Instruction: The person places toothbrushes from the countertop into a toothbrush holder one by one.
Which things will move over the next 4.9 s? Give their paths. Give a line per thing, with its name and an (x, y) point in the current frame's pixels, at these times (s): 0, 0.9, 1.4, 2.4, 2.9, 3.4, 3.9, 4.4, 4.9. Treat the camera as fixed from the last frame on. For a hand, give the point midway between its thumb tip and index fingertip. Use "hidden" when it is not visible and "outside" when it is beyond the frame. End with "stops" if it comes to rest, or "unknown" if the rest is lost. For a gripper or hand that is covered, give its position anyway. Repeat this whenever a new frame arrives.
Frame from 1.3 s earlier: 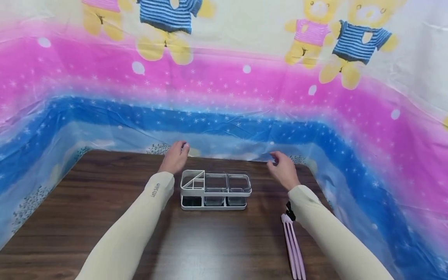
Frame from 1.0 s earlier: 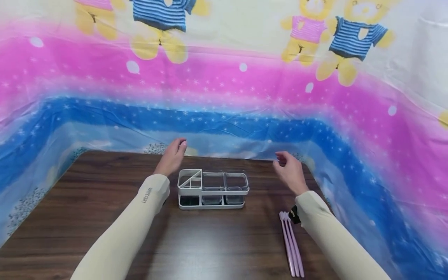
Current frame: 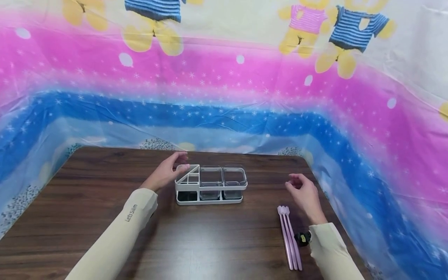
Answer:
pink toothbrush: (294, 238) (294, 238) (294, 238) (294, 238) (295, 237) (298, 234) (300, 215) (286, 189) (263, 169)
left hand: (187, 158) (188, 171) stops
right hand: (281, 178) (290, 215) (288, 222) (285, 224) (286, 224) (289, 220) (293, 202) (281, 181) (260, 163)

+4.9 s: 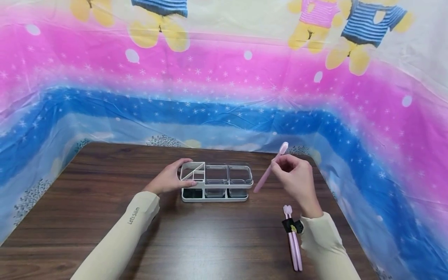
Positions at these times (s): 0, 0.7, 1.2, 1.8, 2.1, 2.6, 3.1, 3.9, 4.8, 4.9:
pink toothbrush: (270, 169) (244, 160) (232, 158) (213, 159) (207, 162) (202, 166) (200, 170) (198, 174) (197, 179) (197, 179)
right hand: (266, 162) (241, 156) (229, 156) (210, 157) (204, 159) (199, 164) (197, 167) (194, 171) (193, 176) (193, 176)

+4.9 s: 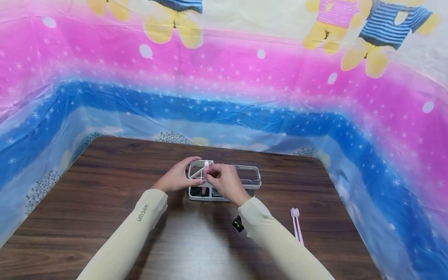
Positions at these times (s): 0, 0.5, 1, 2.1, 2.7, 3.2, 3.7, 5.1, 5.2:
pink toothbrush: (300, 232) (300, 232) (300, 232) (300, 232) (300, 232) (300, 232) (300, 232) (320, 244) (322, 244)
right hand: (201, 174) (202, 175) (209, 175) (264, 172) (280, 183) (292, 204) (293, 215) stops

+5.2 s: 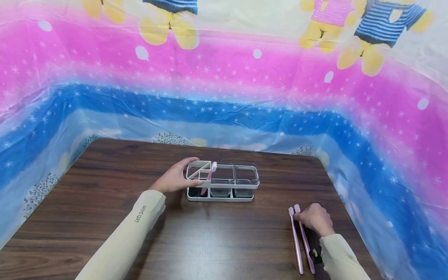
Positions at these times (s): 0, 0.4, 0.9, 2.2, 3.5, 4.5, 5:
pink toothbrush: (305, 238) (307, 223) (293, 200) (251, 161) (217, 159) (210, 171) (208, 175)
right hand: (291, 215) (293, 200) (284, 179) (249, 148) (219, 148) (208, 160) (206, 165)

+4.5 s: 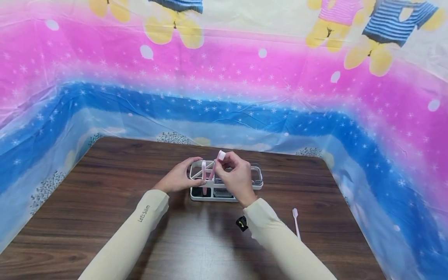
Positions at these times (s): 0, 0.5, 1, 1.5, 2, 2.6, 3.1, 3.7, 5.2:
pink toothbrush: (298, 228) (298, 228) (298, 228) (298, 228) (298, 228) (298, 228) (298, 228) (298, 228) (302, 238)
right hand: (212, 160) (210, 165) (209, 167) (208, 171) (209, 172) (236, 170) (274, 185) (290, 212) (288, 223)

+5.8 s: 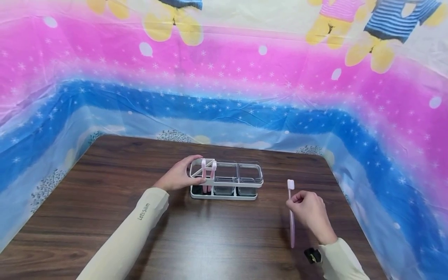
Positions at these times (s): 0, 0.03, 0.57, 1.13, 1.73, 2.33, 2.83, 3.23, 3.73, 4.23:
pink toothbrush: (292, 214) (292, 213) (268, 181) (251, 159) (228, 154) (216, 158) (212, 166) (212, 172) stops
right hand: (284, 200) (283, 199) (260, 175) (245, 155) (225, 153) (214, 157) (210, 163) (209, 168) (208, 171) (209, 173)

